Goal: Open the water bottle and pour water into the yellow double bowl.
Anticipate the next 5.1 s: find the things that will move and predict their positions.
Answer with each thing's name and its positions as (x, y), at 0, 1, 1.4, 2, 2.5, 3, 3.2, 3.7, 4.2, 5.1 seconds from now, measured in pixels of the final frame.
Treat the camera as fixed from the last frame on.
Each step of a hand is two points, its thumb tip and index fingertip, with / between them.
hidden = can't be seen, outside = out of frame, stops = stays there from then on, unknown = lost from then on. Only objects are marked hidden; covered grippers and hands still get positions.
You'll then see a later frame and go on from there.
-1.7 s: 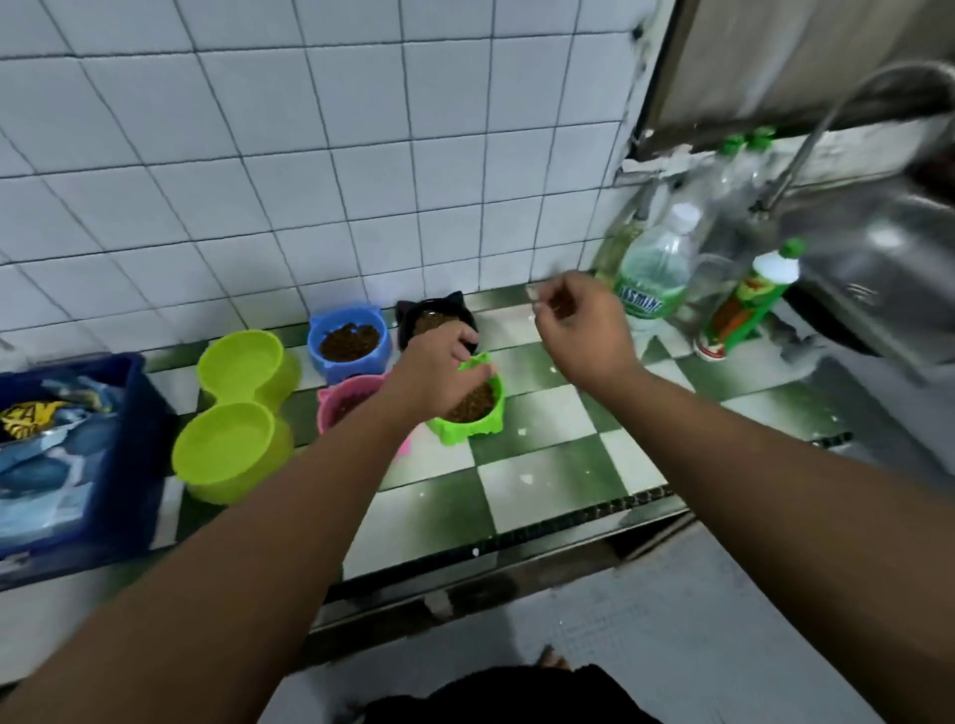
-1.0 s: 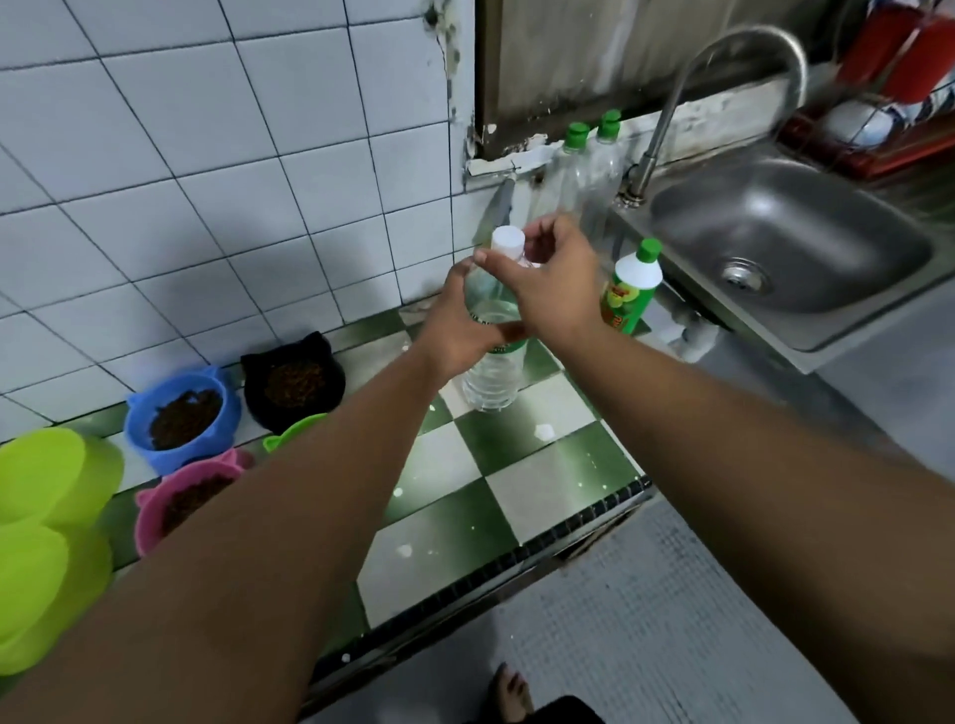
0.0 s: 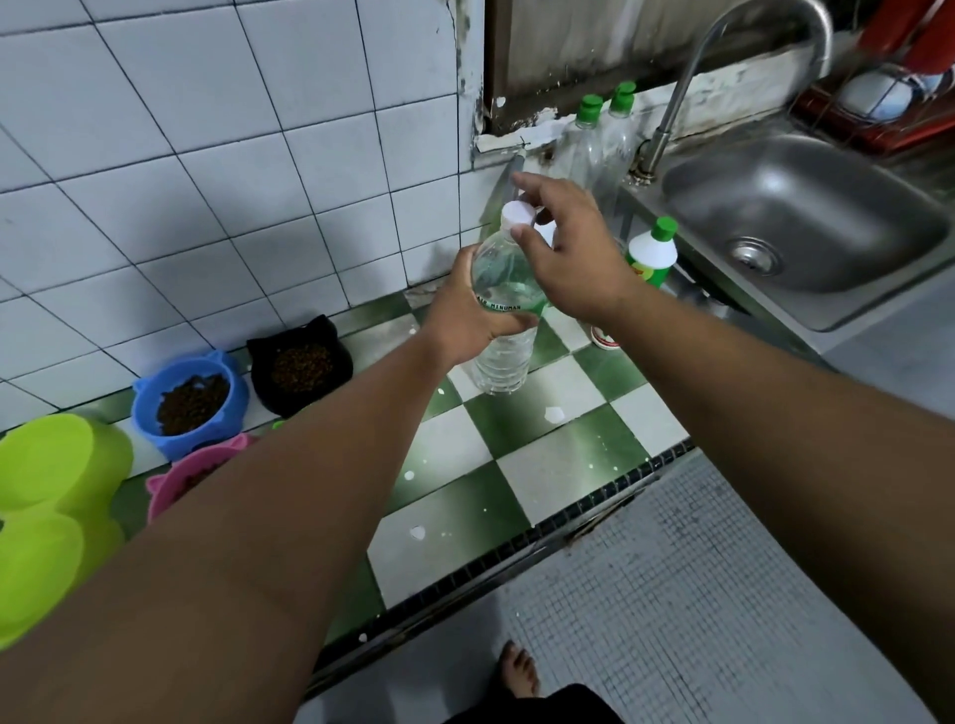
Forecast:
clear water bottle with green label: (504, 303) (519, 301) (516, 302) (258, 335) (59, 412) (52, 423) (61, 423) (62, 428) (63, 426) (47, 424)
white bottle cap: (518, 215) (549, 419) hidden hidden hidden hidden hidden hidden hidden hidden
left hand: (535, 324)/(496, 260) (542, 330)/(497, 264) (545, 316)/(487, 267) (328, 319)/(256, 307) (102, 376)/(76, 390) (104, 388)/(107, 411) (103, 385)/(129, 412) (111, 395)/(115, 426) (112, 392)/(114, 422) (88, 384)/(98, 413)
right hand: (518, 228)/(516, 180) (554, 438)/(552, 432) (489, 376)/(529, 323) (345, 403)/(367, 329) (240, 423)/(226, 344) (243, 423)/(210, 349) (246, 417)/(204, 350) (251, 417)/(199, 353) (253, 417)/(205, 351) (248, 420)/(208, 349)

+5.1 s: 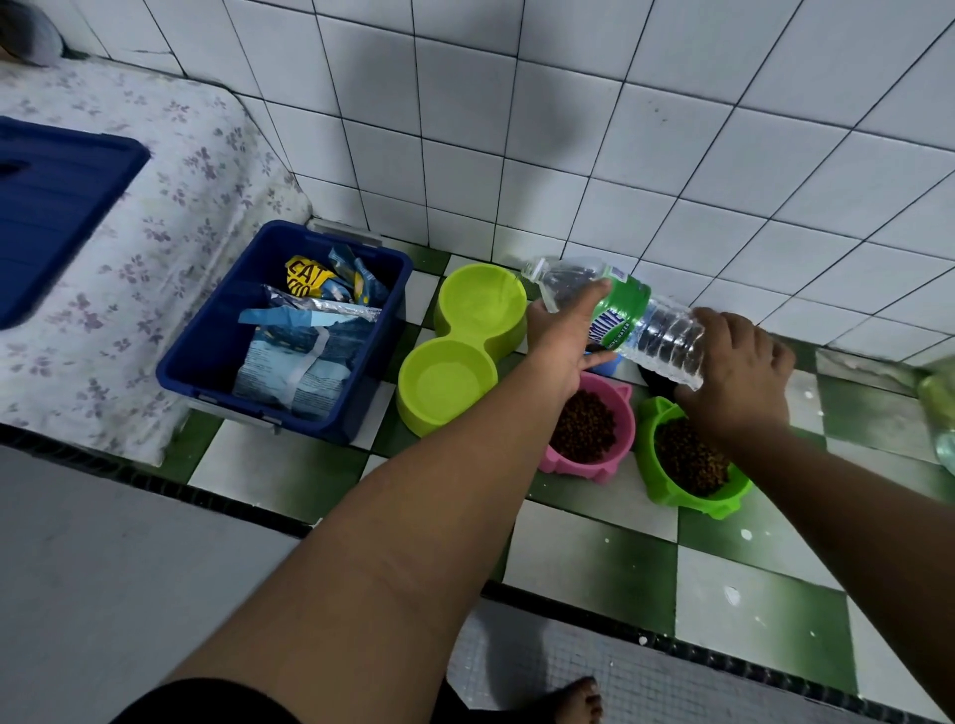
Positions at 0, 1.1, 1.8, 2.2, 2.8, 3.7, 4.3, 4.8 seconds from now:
clear water bottle with green label: (619, 316) (597, 391) (594, 402) (597, 409) (598, 412) (594, 407) (657, 348) outside
left hand: (613, 287)/(568, 302) (583, 370)/(523, 361) (574, 387)/(534, 380) (577, 394)/(541, 386) (579, 397)/(544, 388) (575, 395)/(533, 386) (661, 354)/(604, 326) outside
right hand: (672, 390)/(701, 314) (667, 458)/(681, 378) (673, 469)/(678, 391) (677, 477)/(681, 397) (677, 481)/(684, 402) (674, 481)/(679, 401) (676, 444)/(735, 370) (849, 476)/outside

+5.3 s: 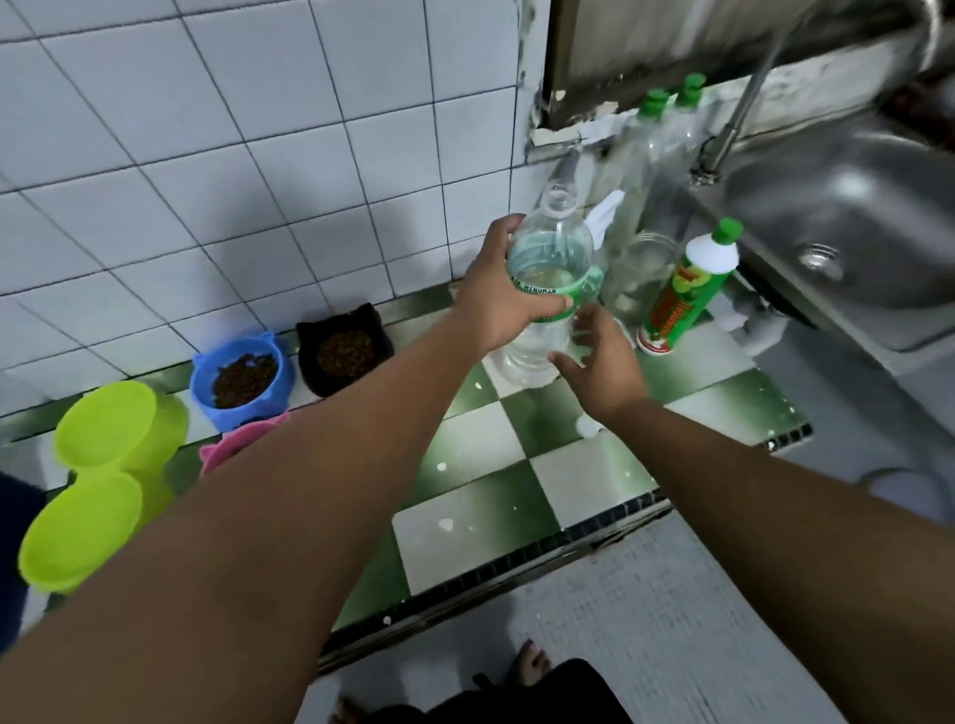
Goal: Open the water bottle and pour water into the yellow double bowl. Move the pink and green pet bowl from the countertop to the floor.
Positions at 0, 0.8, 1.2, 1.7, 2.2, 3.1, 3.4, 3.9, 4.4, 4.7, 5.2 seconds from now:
clear water bottle with green label: (548, 287) (558, 298) (558, 299) (558, 302) (559, 299) (558, 298) (553, 297) (555, 297) (568, 298) stops
white bottle cap: (588, 425) (599, 407) (614, 213) (581, 207) (580, 201) (579, 204) (577, 205) (581, 209) (567, 218) hidden hidden
pink cat-ear pet bowl: (236, 445) (236, 445) (236, 445) (236, 445) (236, 445) (236, 445) (236, 445) (236, 445) (236, 445) (236, 445) (260, 473)
green cat-ear pet bowl: (348, 403) (348, 403) (348, 403) (348, 403) (348, 403) (348, 403) (348, 403) (348, 403) (348, 403) (348, 403) (332, 448)
left hand: (571, 309)/(529, 227) (579, 324)/(545, 244) (591, 319)/(551, 258) (579, 321)/(544, 258) (581, 317)/(543, 257) (580, 320)/(544, 260) (576, 322)/(542, 259) (579, 327)/(539, 259) (369, 362)/(354, 344) (250, 436)/(239, 424) (242, 483)/(218, 490)
right hand: (550, 355)/(576, 320) (595, 416)/(596, 397) (611, 225)/(614, 190) (575, 216)/(569, 190) (570, 210)/(568, 187) (583, 209)/(581, 187) (565, 207)/(588, 209) (555, 218)/(597, 204) (420, 315)/(439, 291) (387, 398)/(418, 372) (378, 436)/(409, 425)

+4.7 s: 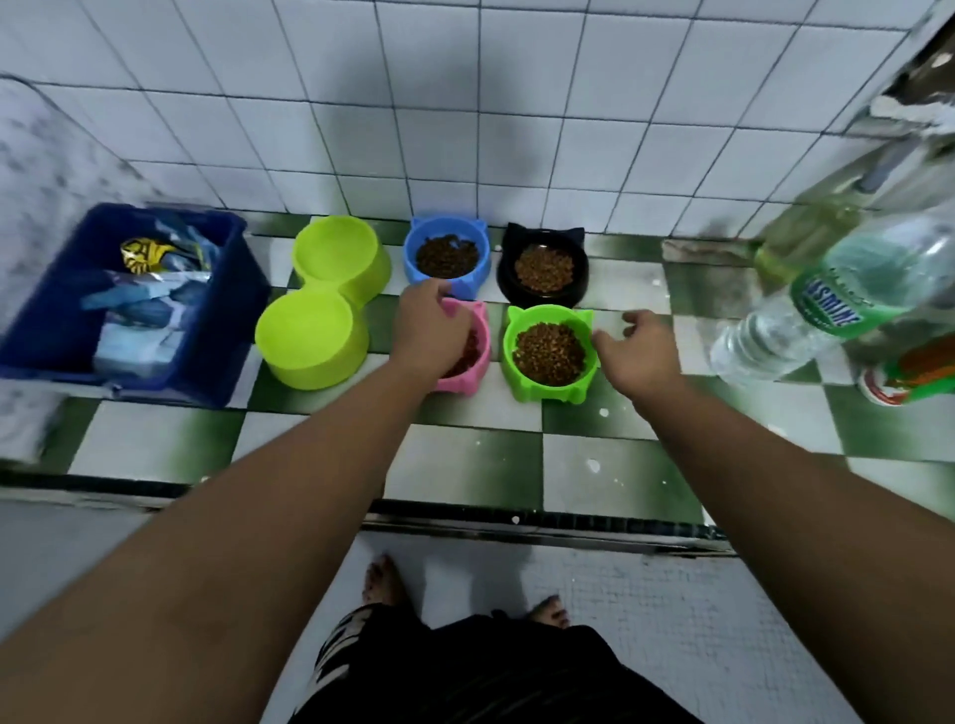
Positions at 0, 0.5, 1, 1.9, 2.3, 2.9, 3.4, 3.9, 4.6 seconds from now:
pink cat-ear pet bowl: (461, 349) (441, 345) (447, 347) (426, 364) (343, 441) outside outside outside outside
green cat-ear pet bowl: (549, 354) (548, 355) (547, 357) (549, 350) (477, 381) (89, 599) outside outside outside
left hand: (464, 310)/(454, 295) (429, 348)/(401, 345) (415, 345)/(407, 331) (377, 359)/(384, 327) (281, 456)/(275, 418) outside outside outside outside
right hand: (591, 327)/(623, 315) (558, 359)/(583, 361) (574, 372)/(594, 350) (591, 368)/(594, 325) (521, 383)/(506, 337) (141, 576)/(92, 536) outside outside outside

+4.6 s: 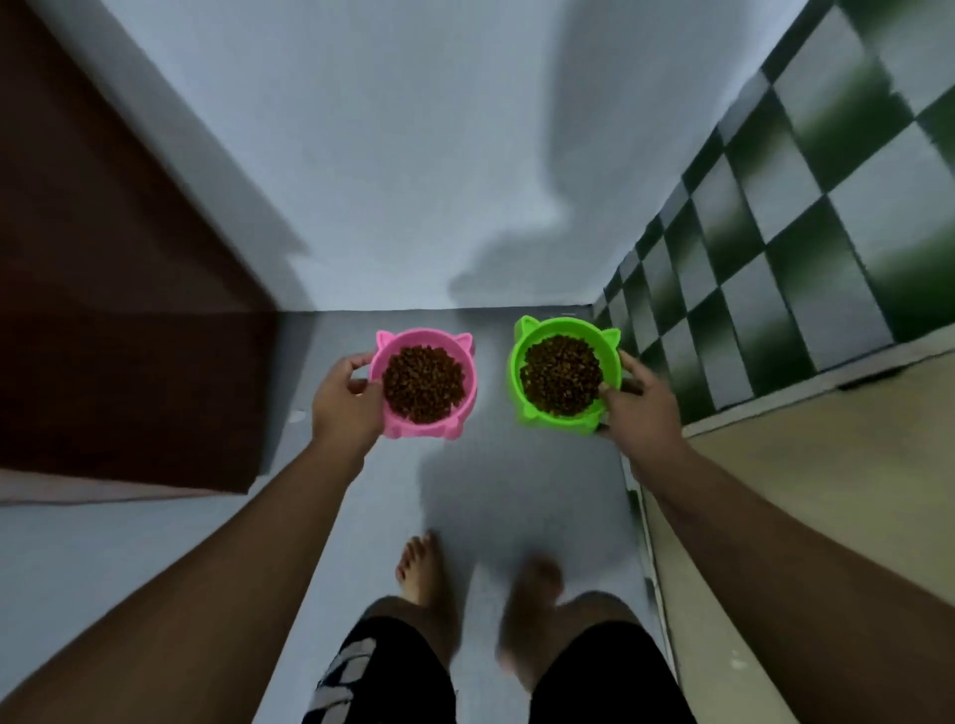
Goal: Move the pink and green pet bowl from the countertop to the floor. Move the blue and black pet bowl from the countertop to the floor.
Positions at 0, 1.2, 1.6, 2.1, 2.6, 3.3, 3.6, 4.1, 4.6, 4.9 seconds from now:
pink cat-ear pet bowl: (424, 384) (454, 342) stops
green cat-ear pet bowl: (563, 375) (507, 337) stops
left hand: (381, 377)/(382, 359) (435, 340)/(434, 339) (436, 339)/(434, 337) (468, 327)/(456, 311) (463, 285)/(442, 249) (697, 552)/(668, 459) outside unknown
right hand: (600, 391)/(607, 348) (524, 341)/(528, 329) (524, 342)/(534, 332) (515, 325)/(526, 302) (522, 273)/(539, 228) (862, 522)/(904, 406) outside unknown

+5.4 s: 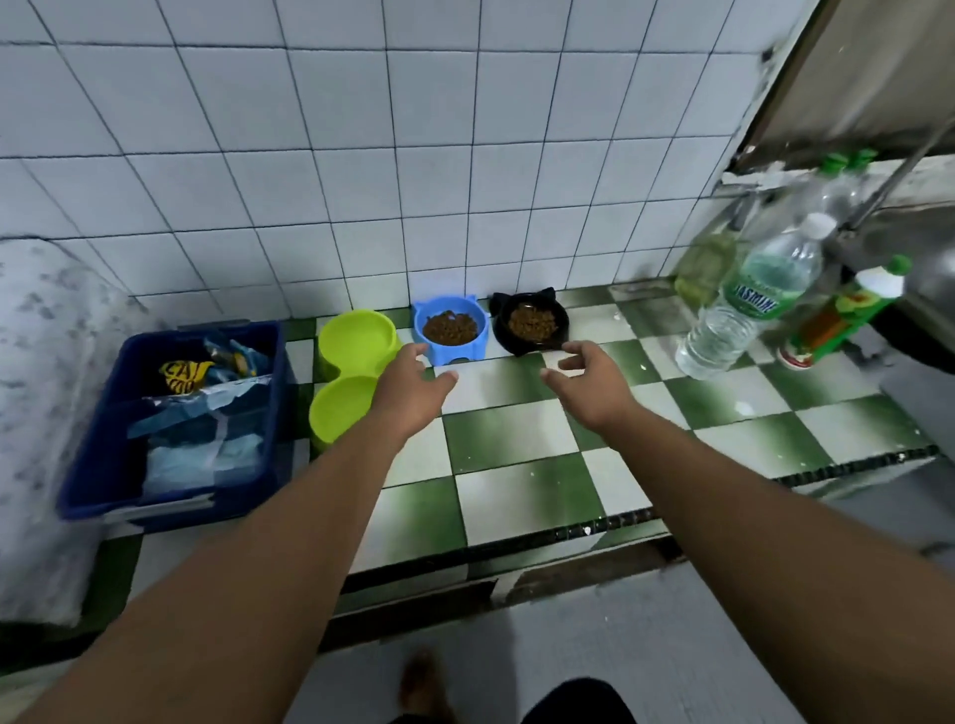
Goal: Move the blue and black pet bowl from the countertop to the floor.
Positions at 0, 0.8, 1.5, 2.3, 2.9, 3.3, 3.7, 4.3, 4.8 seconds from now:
blue cat-ear pet bowl: (449, 328) (456, 333) (461, 334) (301, 478) outside outside hidden outside outside
black cat-ear pet bowl: (531, 322) (534, 316) (544, 315) (423, 393) outside outside outside outside outside
left hand: (456, 369)/(428, 346) (449, 327)/(438, 330) (439, 331)/(428, 308) (236, 535)/(217, 492) outside unknown
right hand: (542, 367)/(563, 347) (546, 324)/(565, 317) (574, 325)/(568, 301) (473, 388)/(453, 346) outside outside outside outside outside

